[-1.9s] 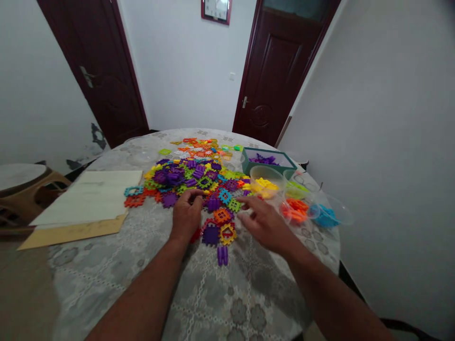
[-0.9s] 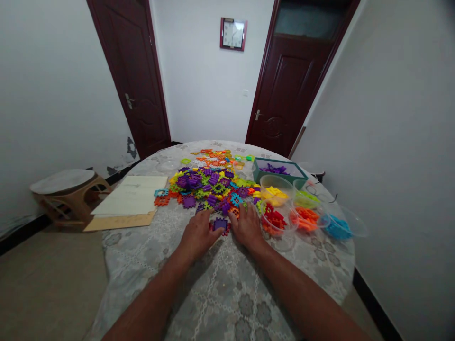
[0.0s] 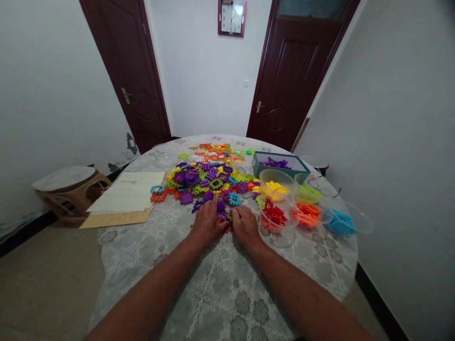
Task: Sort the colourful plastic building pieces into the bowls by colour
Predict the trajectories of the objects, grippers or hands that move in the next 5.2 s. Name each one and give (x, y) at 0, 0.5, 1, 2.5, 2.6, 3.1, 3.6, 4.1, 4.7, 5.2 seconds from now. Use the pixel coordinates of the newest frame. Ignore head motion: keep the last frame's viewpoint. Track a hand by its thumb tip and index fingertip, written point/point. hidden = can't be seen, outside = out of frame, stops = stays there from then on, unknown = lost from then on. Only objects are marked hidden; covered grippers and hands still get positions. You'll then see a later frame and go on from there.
yellow square frame piece: hidden hidden (238, 216) (225, 194) (223, 190) (224, 193) (225, 198) (233, 194) (277, 180) hidden
lime green lattice piece: hidden hidden hidden hidden hidden hidden hidden hidden (219, 191) (228, 196)
left hand: (226, 221)/(220, 196) (223, 220)/(223, 206) (228, 226)/(227, 204) (224, 206)/(220, 185) (223, 199)/(216, 180) (225, 205)/(218, 185) (225, 208)/(223, 186) (227, 208)/(224, 186) (224, 210)/(224, 187) (224, 221)/(233, 193)
right hand: (235, 210)/(230, 216) (246, 202)/(238, 202) (241, 202)/(236, 201) (245, 200)/(242, 200) (243, 201)/(241, 199) (228, 209)/(228, 199) (230, 208)/(232, 197) (238, 202)/(239, 192) (282, 177)/(284, 169) (237, 200)/(230, 194)

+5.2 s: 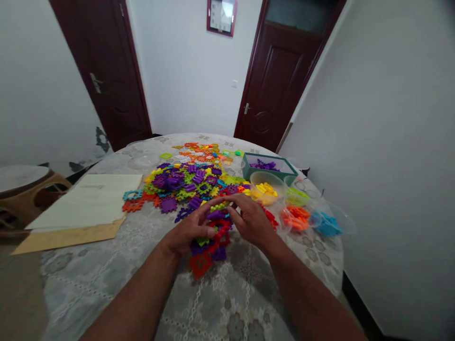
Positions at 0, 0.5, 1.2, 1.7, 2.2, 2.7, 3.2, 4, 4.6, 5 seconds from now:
lime green lattice piece: (220, 205) (228, 202) (304, 183) hidden hidden hidden hidden hidden hidden hidden
purple ridged piece: (217, 215) (218, 215) (218, 211) (219, 214) (223, 211) (256, 179) hidden hidden hidden hidden
solid purple square piece: hidden hidden hidden hidden hidden (205, 240) (206, 229) (238, 214) hidden hidden
red toothed piece: hidden hidden hidden (225, 227) (226, 228) (219, 214) (209, 205) (203, 202) (212, 207) (219, 215)
lime green square piece: hidden hidden hidden hidden hidden hidden (206, 219) (202, 217) (210, 225) (211, 235)
left hand: (217, 235)/(225, 200) (218, 230)/(223, 202) (223, 224)/(226, 202) (224, 231)/(227, 201) (226, 235)/(230, 203) (222, 219)/(224, 205) (213, 207)/(211, 196) (208, 206)/(202, 191) (219, 212)/(214, 193) (224, 218)/(224, 200)
right hand: (230, 208)/(222, 202) (239, 199)/(234, 197) (312, 185)/(309, 182) (252, 196)/(246, 191) (228, 212)/(224, 209) (261, 183)/(259, 180) (218, 221)/(217, 209) (245, 212)/(240, 205) (236, 202)/(231, 193) (221, 225)/(216, 211)

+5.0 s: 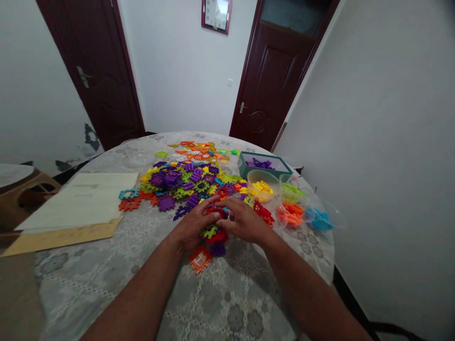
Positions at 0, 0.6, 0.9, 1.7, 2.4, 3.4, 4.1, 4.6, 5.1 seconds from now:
red toothed piece: (217, 212) (259, 206) hidden hidden hidden hidden hidden hidden hidden
solid red square piece: hidden hidden hidden (216, 236) hidden (212, 218) (211, 216) (213, 220) (229, 212)
lime green square piece: (210, 231) (209, 226) (210, 226) (214, 230) (215, 225) (211, 208) stops
left hand: (222, 214)/(221, 197) (220, 217)/(220, 201) (220, 218)/(221, 202) (225, 221)/(225, 202) (224, 215)/(223, 201) (213, 213)/(213, 195) (212, 209)/(210, 194) stops
right hand: (219, 221)/(214, 208) (268, 197)/(272, 199) (264, 207)/(267, 208) (230, 229)/(221, 213) (231, 221)/(224, 219) (262, 189)/(259, 185) (260, 225)/(253, 214) (225, 227)/(216, 221) (236, 218)/(234, 219)

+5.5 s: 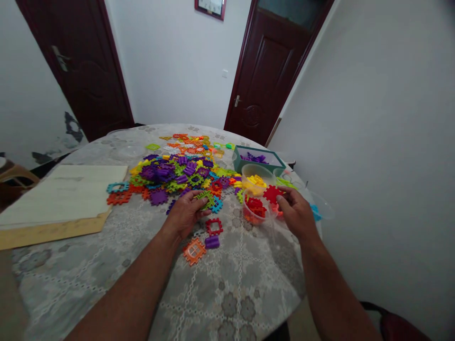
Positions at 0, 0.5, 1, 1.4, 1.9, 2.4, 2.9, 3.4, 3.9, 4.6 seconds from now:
solid red square piece: (272, 194) (257, 203) (257, 203) (257, 203) (257, 203) (257, 203) (257, 203) (257, 203) (257, 203) hidden
lime green square piece: (205, 200) (214, 203) (221, 214) (233, 215) (292, 174) hidden hidden hidden hidden hidden
left hand: (209, 200)/(204, 193) (214, 203)/(210, 194) (222, 213)/(221, 203) (219, 208)/(218, 207) (220, 227)/(224, 215) (221, 220)/(226, 211) (231, 199)/(245, 191) (237, 198)/(242, 193) (219, 218)/(226, 214) (241, 214)/(238, 203)
right hand: (277, 196)/(276, 190) (278, 200)/(273, 193) (232, 224)/(222, 215) (240, 214)/(235, 202) (297, 173)/(297, 167) (241, 248)/(231, 246) (220, 261)/(218, 261) (217, 254)/(214, 255) (220, 253)/(215, 254) (222, 264)/(218, 265)

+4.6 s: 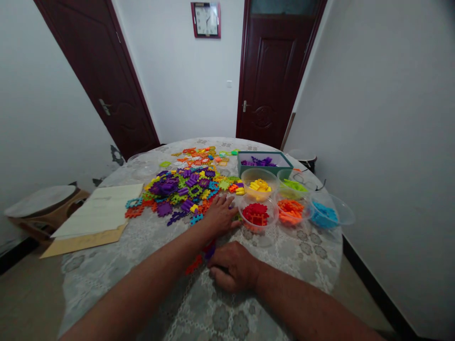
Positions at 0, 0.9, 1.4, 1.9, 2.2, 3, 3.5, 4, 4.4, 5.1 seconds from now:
orange square lattice piece: (193, 265) (181, 289) hidden hidden hidden hidden (201, 235) (191, 230) (184, 227) (184, 223)
purple double-tube piece: (210, 252) (210, 252) (215, 238) hidden hidden hidden hidden hidden hidden hidden
red square frame piece: hidden (191, 267) hidden hidden hidden hidden (202, 248) stops
blue square lattice piece: (197, 219) (197, 219) (170, 231) (179, 232) (184, 232) hidden hidden hidden hidden hidden
lime green lattice piece: (234, 218) (234, 218) (195, 245) (199, 238) hidden hidden (203, 221) (181, 214) (181, 211) (178, 209)
purple ridged piece: hidden hidden hidden hidden hidden hidden (196, 214) (180, 204) (179, 200) (206, 215)
left hand: (240, 223)/(239, 211) (192, 305)/(193, 254) (198, 271)/(188, 226) (195, 247)/(194, 220) (196, 228)/(195, 215) (193, 206)/(203, 208) (192, 203)/(194, 205) unknown
right hand: (214, 275)/(211, 275) (211, 269)/(207, 262) (217, 245)/(212, 232) (213, 230)/(213, 224) (208, 227)/(209, 225) (215, 216)/(210, 215) (205, 209)/(201, 205) (178, 205)/(177, 206) (178, 200)/(180, 202) (202, 218)/(206, 211)

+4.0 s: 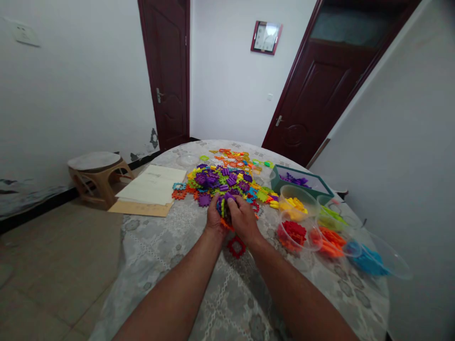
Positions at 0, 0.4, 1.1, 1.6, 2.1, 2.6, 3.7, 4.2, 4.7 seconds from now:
orange square lattice piece: (231, 226) (224, 221) (223, 217) (227, 221) (232, 226) stops
lime green lattice piece: (223, 207) (220, 205) (219, 202) (224, 205) (230, 209) (237, 212) (233, 209) stops
purple ridged piece: (230, 198) (230, 195) (253, 216) (270, 204) hidden hidden hidden hidden hidden
purple square lattice piece: hidden hidden (223, 203) (229, 206) (235, 210) (241, 215) (265, 256) (274, 283) (283, 192)
right hand: (230, 198)/(225, 199) (232, 194)/(229, 197) (252, 218)/(251, 212) (272, 207)/(266, 205) (264, 191)/(262, 182) (250, 206)/(247, 208) (269, 268)/(260, 247) (278, 285)/(276, 273) (284, 195)/(289, 200)

